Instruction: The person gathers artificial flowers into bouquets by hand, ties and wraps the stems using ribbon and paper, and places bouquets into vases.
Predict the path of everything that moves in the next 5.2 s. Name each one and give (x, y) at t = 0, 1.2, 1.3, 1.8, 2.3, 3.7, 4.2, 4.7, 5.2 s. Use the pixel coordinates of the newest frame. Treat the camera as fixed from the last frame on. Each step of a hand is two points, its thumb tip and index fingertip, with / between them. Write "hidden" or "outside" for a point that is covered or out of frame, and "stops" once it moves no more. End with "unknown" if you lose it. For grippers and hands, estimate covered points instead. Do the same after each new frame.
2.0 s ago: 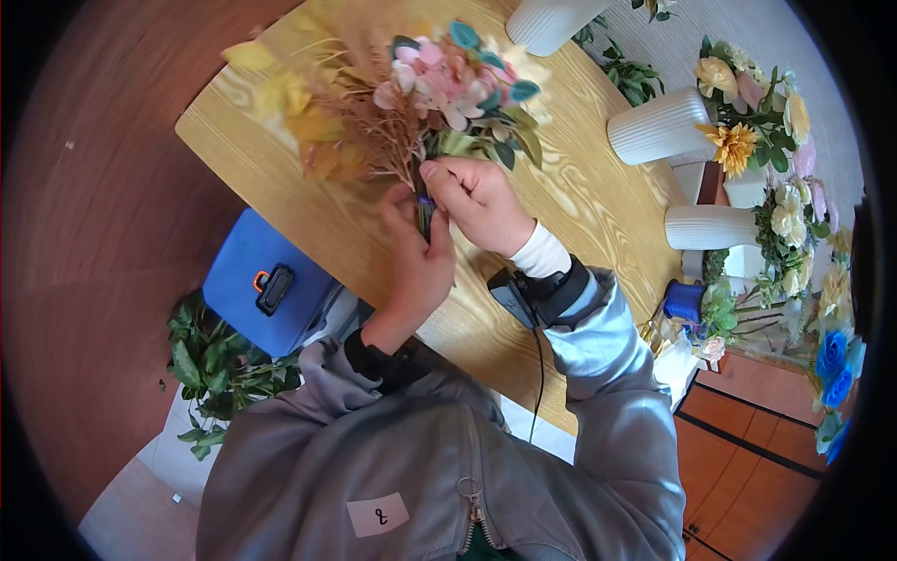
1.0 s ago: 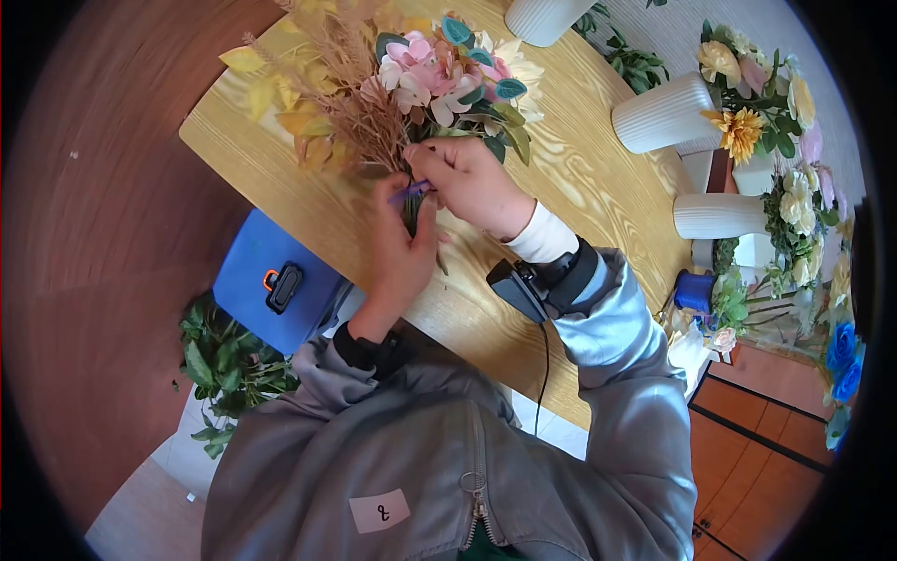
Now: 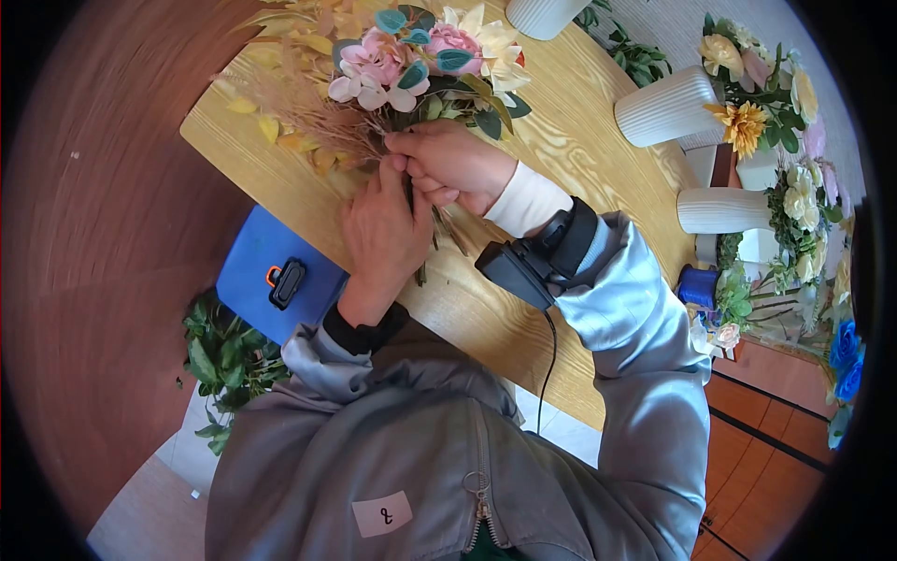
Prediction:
bouquet of pink and cream flowers with yellow leaves: (392, 81) (388, 76) (393, 75) (392, 80) (391, 74) (391, 68) (388, 66) (384, 70) (379, 65)
strip of blue ribbon: hidden (403, 154) (409, 157) (414, 157) (368, 165) hidden (334, 191) (380, 150) (372, 148)
left hand: (421, 186)/(402, 163) (388, 149)/(401, 165) (391, 148)/(404, 164) (405, 163)/(405, 155) (396, 159)/(398, 151) (370, 155)/(374, 145) (364, 153)/(369, 143) (349, 156)/(355, 142) (335, 138)/(343, 137)
right hand: (390, 137)/(402, 159) (423, 155)/(439, 185) (424, 162)/(440, 190) (429, 155)/(437, 172) (417, 153)/(407, 136) (385, 147)/(396, 141) (380, 149)/(397, 150) (411, 143)/(421, 146) (392, 126)/(391, 147)

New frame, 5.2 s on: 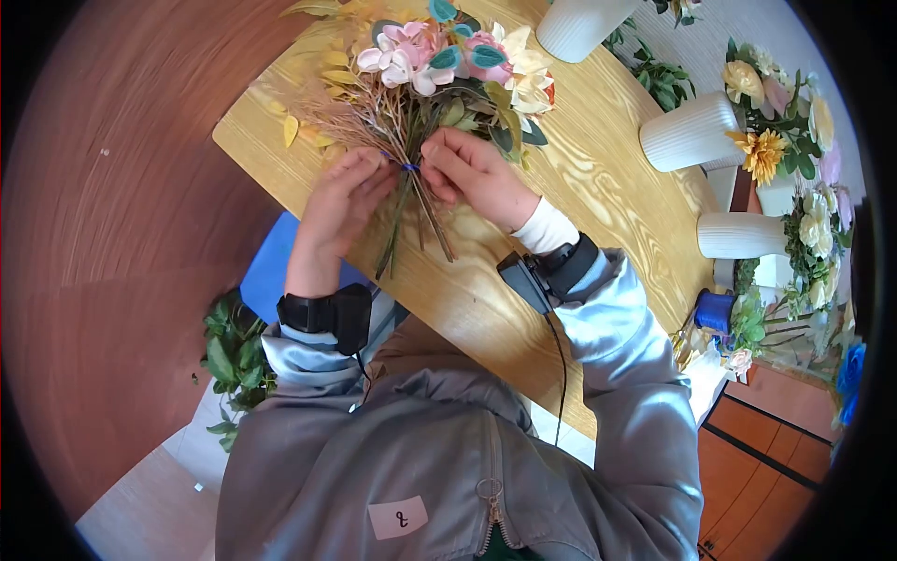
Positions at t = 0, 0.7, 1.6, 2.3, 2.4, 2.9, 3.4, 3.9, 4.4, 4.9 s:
bouquet of pink and cream flowers with yellow leaves: (418, 87) (431, 100) (422, 101) (423, 108) stops
strip of blue ribbon: (409, 168) (420, 181) (422, 192) (419, 188) (419, 188) (416, 185) (423, 191) (425, 195) (404, 173) (441, 190)
left hand: (373, 156)/(380, 155) (401, 159)/(405, 158) (423, 167)/(426, 168) (427, 166)/(432, 171) (425, 166)/(429, 171) (414, 160)/(416, 158) (381, 179)/(387, 176) (400, 168)/(404, 171) (433, 168)/(434, 176) (431, 189)/(431, 186)
right hand: (429, 148)/(428, 168) (439, 174)/(436, 169) (449, 194)/(447, 186) (449, 204)/(453, 200) (447, 201)/(453, 199) (454, 170)/(443, 187) (446, 171)/(448, 191) (437, 183)/(439, 195) (434, 195)/(437, 193) (442, 176)/(447, 196)

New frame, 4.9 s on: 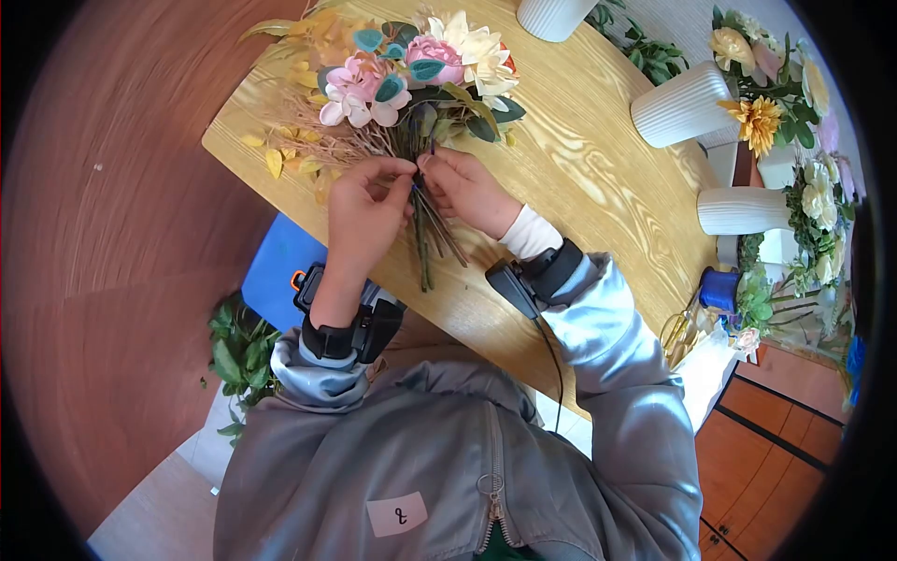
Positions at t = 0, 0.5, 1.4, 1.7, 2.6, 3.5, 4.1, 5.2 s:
bouquet of pink and cream flowers with yellow leaves: (395, 98) (392, 101) (395, 104) (394, 102) (395, 103) (391, 104) (394, 101) (412, 89)
strip of blue ribbon: (421, 177) (423, 174) (421, 170) (437, 146) (433, 158) (407, 154) (420, 163) (405, 216)
right hand: (421, 163)/(428, 183) (425, 158)/(428, 182) (420, 174)/(423, 183) (421, 169)/(425, 180) (426, 198)/(437, 200) (423, 172)/(424, 170) (431, 194)/(434, 189) (427, 181)/(424, 169)

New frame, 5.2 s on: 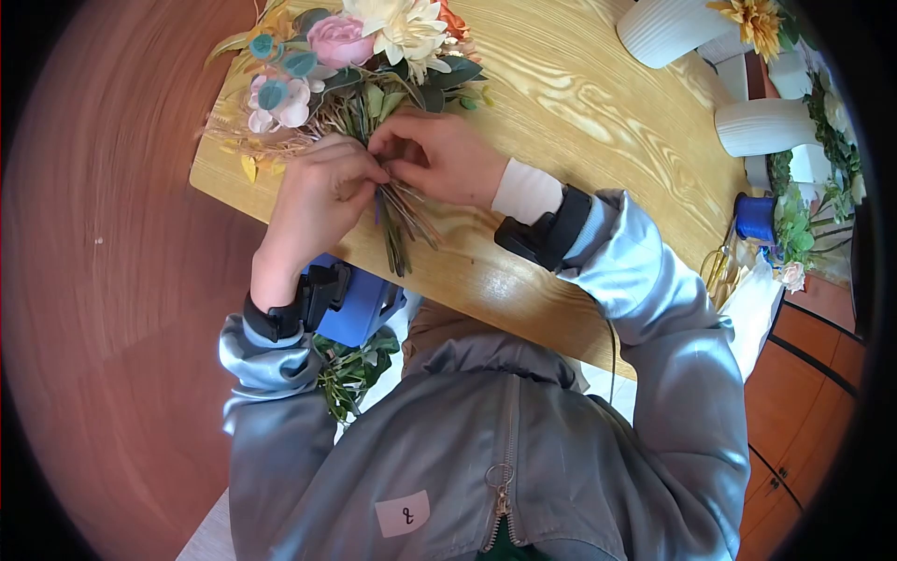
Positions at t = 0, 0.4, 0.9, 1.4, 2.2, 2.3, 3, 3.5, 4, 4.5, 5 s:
bouquet of pink and cream flowers with yellow leaves: (348, 76) (347, 70) (343, 71) (338, 65) (332, 73) (333, 74) (331, 72) (336, 60) (339, 37) (422, 26) (514, 32)
strip of blue ribbon: (378, 208) (361, 205) (370, 181) (365, 182) (349, 162) (345, 161) (340, 166) (345, 164) hidden hidden hidden
left hand: (366, 182)/(376, 172) (356, 181)/(371, 173) (348, 189)/(356, 177) (340, 183)/(347, 170) (334, 176)/(341, 165) (335, 175)/(340, 165) (306, 168)/(308, 163) (359, 130)/(372, 129) (358, 124)/(366, 109) (434, 99)/(437, 77) (493, 115)/(491, 89)
right hand: (394, 164)/(387, 152) (384, 171)/(379, 160) (370, 172)/(358, 157) (366, 156)/(352, 153) (359, 164)/(357, 157) (359, 167)/(360, 155) (375, 168)/(384, 159) (355, 198)/(360, 182) (412, 205)/(390, 165) (522, 165)/(502, 123) (554, 187)/(540, 153)

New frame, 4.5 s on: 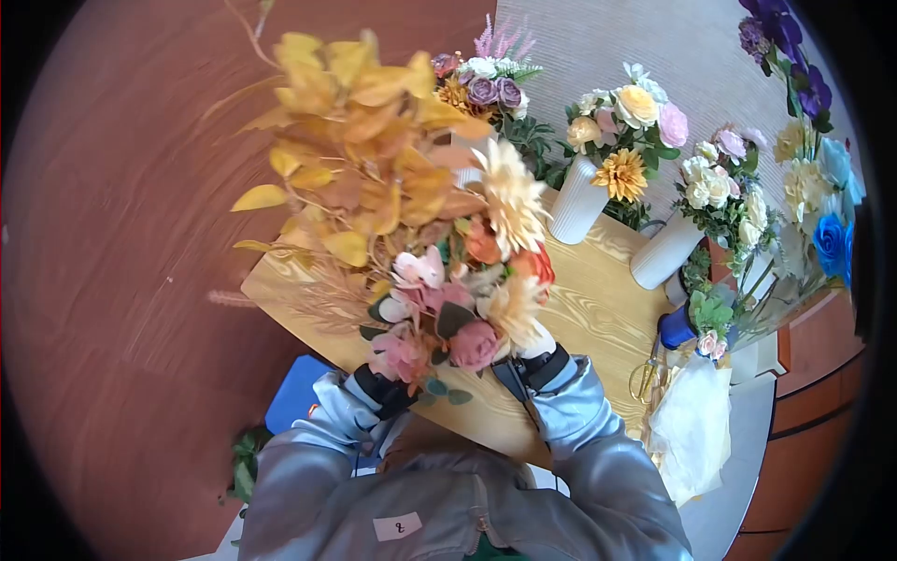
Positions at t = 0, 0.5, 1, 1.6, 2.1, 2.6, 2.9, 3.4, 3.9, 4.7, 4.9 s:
bouquet of pink and cream flowers with yellow leaves: (413, 231) (457, 236) (478, 240) (476, 244) (504, 263) (502, 267) (501, 265) (479, 263) (473, 258) (406, 259) (423, 262)
left hand: (413, 266)/(417, 258) (437, 274)/(440, 264) (447, 281)/(451, 269) (461, 286)/(465, 273) (473, 306)/(478, 294) (476, 309)/(482, 297) (476, 310)/(481, 297) (476, 318)/(482, 305) (480, 323)/(487, 309) (466, 306)/(474, 290) (462, 310)/(470, 294)
right hand: (466, 314)/(455, 290) (487, 329)/(477, 308) (464, 331)/(461, 316) (583, 253)/(580, 236) (551, 260)/(536, 234) (574, 279)/(565, 250) (580, 264)/(576, 240) (546, 326)/(551, 302) (560, 327)/(557, 305) (520, 301)/(531, 249) (513, 288)/(524, 251)

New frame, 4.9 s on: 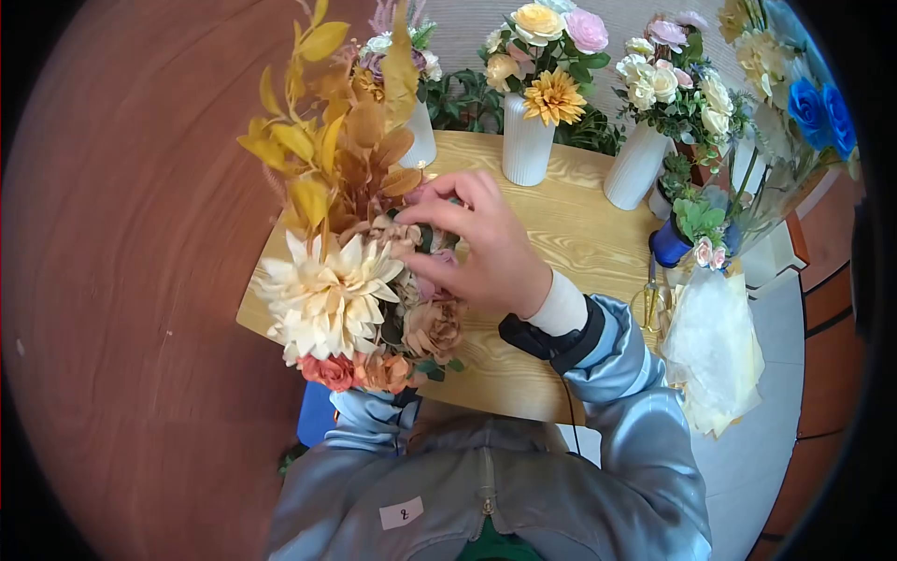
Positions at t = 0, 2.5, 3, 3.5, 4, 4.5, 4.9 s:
bouquet of pink and cream flowers with yellow leaves: (357, 250) (430, 233) (440, 225) (368, 232) (385, 242) (426, 246) (451, 210)
left hand: (427, 283)/(434, 264) (408, 334)/(421, 304) (394, 319)/(418, 295) (386, 306)/(418, 290) (403, 328)/(422, 310) (441, 304)/(446, 286) (455, 310)/(453, 290)

